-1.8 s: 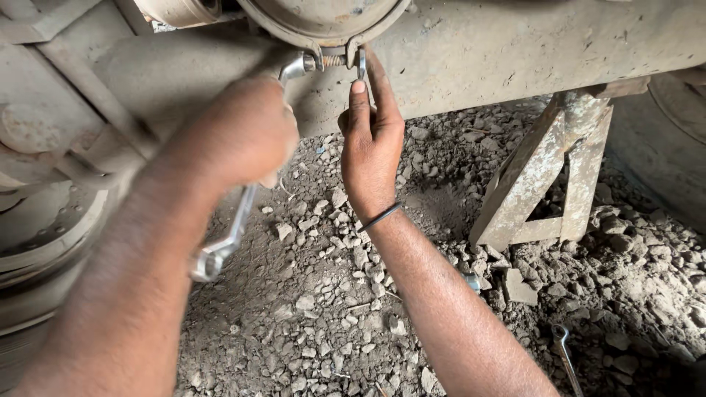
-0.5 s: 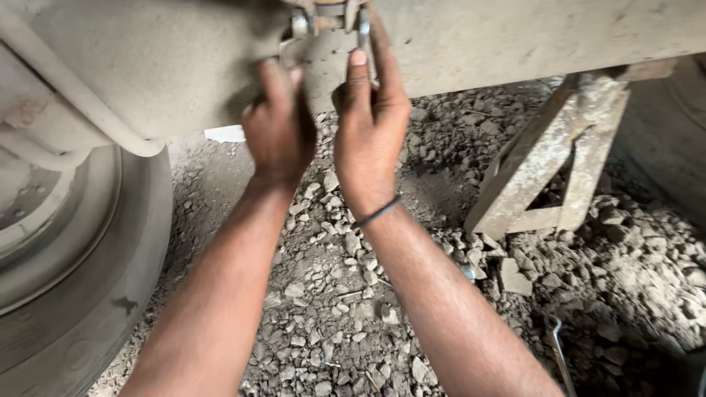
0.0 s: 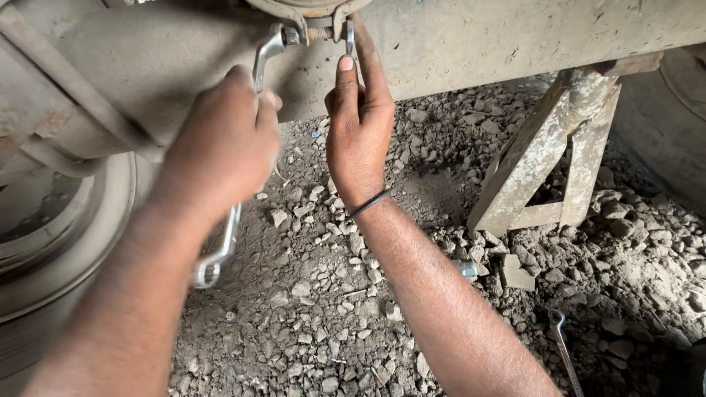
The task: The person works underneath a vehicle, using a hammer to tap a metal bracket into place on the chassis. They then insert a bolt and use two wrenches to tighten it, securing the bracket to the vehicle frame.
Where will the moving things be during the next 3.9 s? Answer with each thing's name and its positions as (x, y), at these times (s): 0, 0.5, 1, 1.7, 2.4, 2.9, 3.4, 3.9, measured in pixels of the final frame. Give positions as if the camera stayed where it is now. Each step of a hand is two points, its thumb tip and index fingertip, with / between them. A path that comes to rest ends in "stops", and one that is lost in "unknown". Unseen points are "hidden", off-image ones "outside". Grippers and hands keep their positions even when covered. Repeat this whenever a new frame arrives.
long offset ring wrench: (245, 160) (262, 156) (284, 169) (250, 124) (270, 162) (277, 166) (293, 121) (257, 120)
left hand: (270, 103)/(265, 107) (285, 95)/(275, 105) (290, 105)/(288, 126) (251, 89)/(252, 84) (278, 103)/(276, 108) (294, 80)/(284, 84) (299, 99)/(294, 100) (261, 105)/(265, 103)
right hand: (343, 63)/(359, 23) (345, 62)/(363, 22) (353, 68)/(372, 34) (348, 64)/(365, 23) (348, 65)/(364, 26) (347, 64)/(366, 25) (352, 78)/(370, 44) (349, 72)/(370, 33)

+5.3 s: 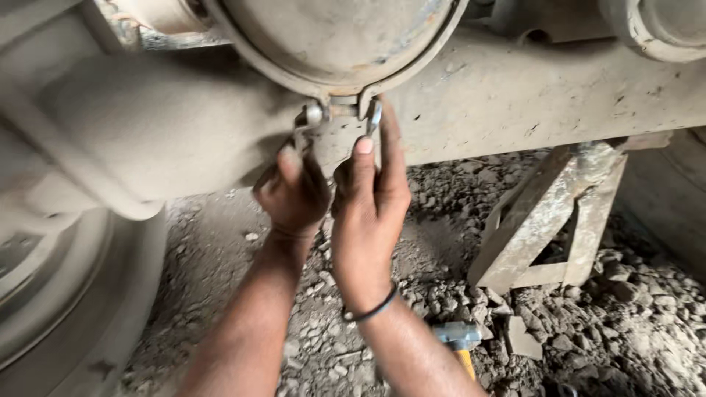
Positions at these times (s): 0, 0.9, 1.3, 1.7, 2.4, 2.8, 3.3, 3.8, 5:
long offset ring wrench: (298, 160) (267, 277) (268, 294) (262, 302) (302, 167) (263, 209) (347, 392) (360, 393) (360, 393)
short steel wrench: (367, 146) (375, 157) (371, 158) (371, 157) (371, 152) (383, 175) (380, 369) (384, 385) (384, 385)
hammer with yellow handle: (462, 355) (462, 355) (462, 355) (462, 355) (462, 355) (462, 355) (462, 355) (469, 377) (514, 131)
left hand: (308, 143)/(302, 141) (290, 182)/(291, 187) (300, 189)/(295, 200) (295, 175)/(291, 188) (306, 144)/(296, 145) (275, 169)/(278, 159) (360, 341)/(359, 335) (346, 160)/(354, 166) (296, 96)/(317, 105)
right hand: (363, 143)/(383, 103) (356, 134)/(375, 92) (359, 132)/(381, 90) (359, 134)/(379, 92) (361, 147)/(386, 105) (383, 154)/(368, 134) (376, 365)/(377, 360) (458, 365)/(480, 362) (544, 84)/(487, 120)

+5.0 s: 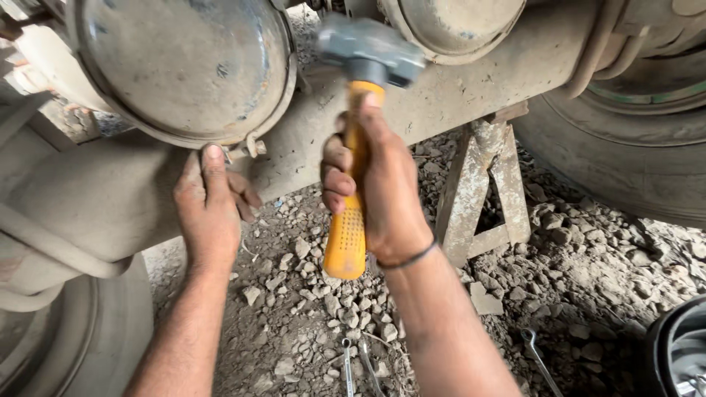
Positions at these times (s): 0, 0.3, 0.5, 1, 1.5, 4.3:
hammer with yellow handle: (359, 138) (351, 149) (319, 193) (84, 355) (152, 263) outside
left hand: (213, 149)/(236, 151) (218, 144)/(238, 154) (221, 148)/(239, 158) (191, 233)/(199, 256) (203, 256)/(203, 281) (80, 198)/(161, 211)
right hand: (366, 103)/(344, 134) (353, 107)/(335, 135) (334, 155)/(321, 190) (93, 338)/(144, 352) (170, 208)/(186, 237) (57, 39)/outside

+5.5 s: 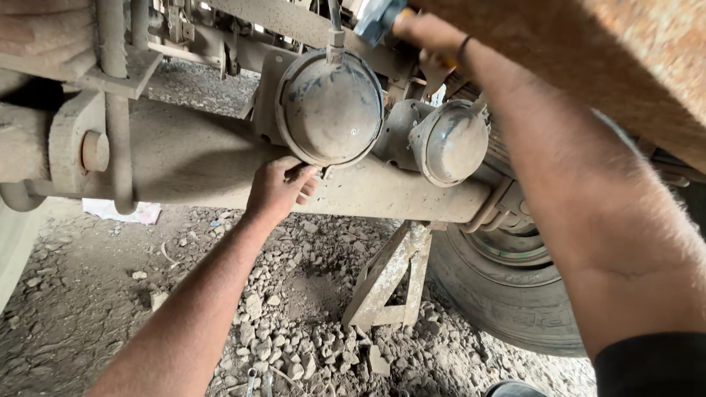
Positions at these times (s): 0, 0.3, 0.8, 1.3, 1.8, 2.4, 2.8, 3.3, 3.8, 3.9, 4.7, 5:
hammer with yellow handle: (417, 33) (406, 27) (439, 71) (398, 182) (365, 202) (288, 239) (239, 184) (198, 136) (214, 66) (231, 63) (326, 219) (383, 221)
left hand: (312, 168)/(314, 168) (312, 169)/(313, 171) (309, 169)/(310, 168) (296, 159)/(296, 174) (265, 128)/(259, 122) (232, 90)/(229, 85) (194, 5)/(195, 31) outside/(171, 19) outside/(186, 11) outside/(183, 13) (251, 119)/(251, 118) (268, 124)/(267, 122)
right hand: (383, 21)/(398, 44) (369, 21)/(389, 41) (412, 55)/(426, 76) (401, 159)/(390, 174) (371, 182)/(364, 191) (278, 218)/(273, 224) (214, 161)/(212, 178) (178, 99)/(187, 123) (214, 8)/(199, 31) (236, 5)/(212, 27) (322, 191)/(313, 199) (399, 197)/(384, 208)

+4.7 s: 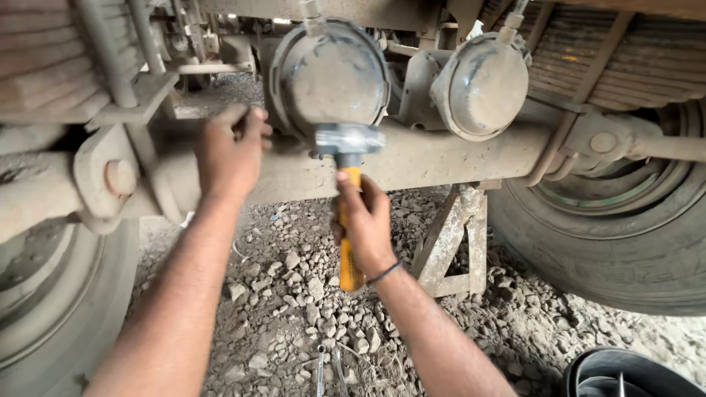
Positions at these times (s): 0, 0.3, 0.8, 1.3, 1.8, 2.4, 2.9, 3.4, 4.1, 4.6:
hammer with yellow handle: (350, 198) (419, 189) (399, 175) (394, 174) (408, 186) (399, 173) (391, 183) (388, 218) (415, 194) (409, 175)
left hand: (260, 114)/(262, 113) (281, 116)/(281, 113) (281, 114)/(281, 114) (281, 115)/(280, 114) (317, 153)/(327, 150) (305, 163)/(316, 157) (294, 160)/(305, 147) (295, 140)/(294, 141) (271, 109)/(273, 112) (270, 109)/(270, 111)
right hand: (339, 171)/(335, 180) (431, 161)/(418, 175) (403, 147)/(398, 164) (386, 151)/(385, 163) (395, 184)/(405, 182) (387, 163)/(393, 162) (382, 168)/(387, 167) (383, 222)/(383, 210) (437, 168)/(416, 181) (412, 138)/(395, 160)

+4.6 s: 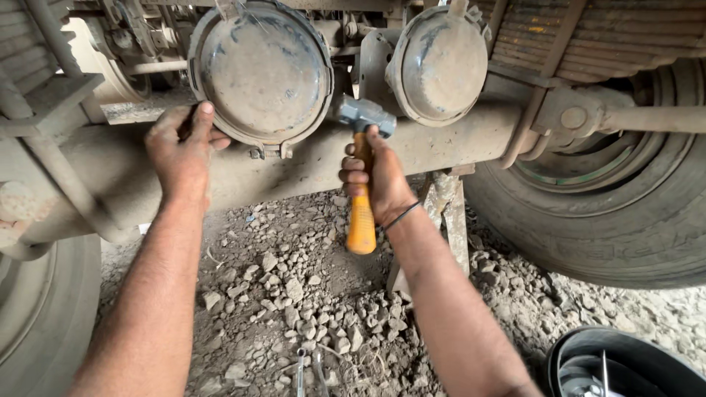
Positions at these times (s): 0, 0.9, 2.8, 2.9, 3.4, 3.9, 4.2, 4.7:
hammer with yellow handle: (363, 168) (215, 244) outside stops
left hand: (207, 106)/(209, 108) (70, 17)/(95, 38) unknown
right hand: (369, 126)/(352, 151) (210, 212)/(217, 246) outside/(319, 396) outside/(334, 376) (321, 388)/(328, 364) outside/(325, 356) outside/(313, 363) (303, 389)/(318, 388)

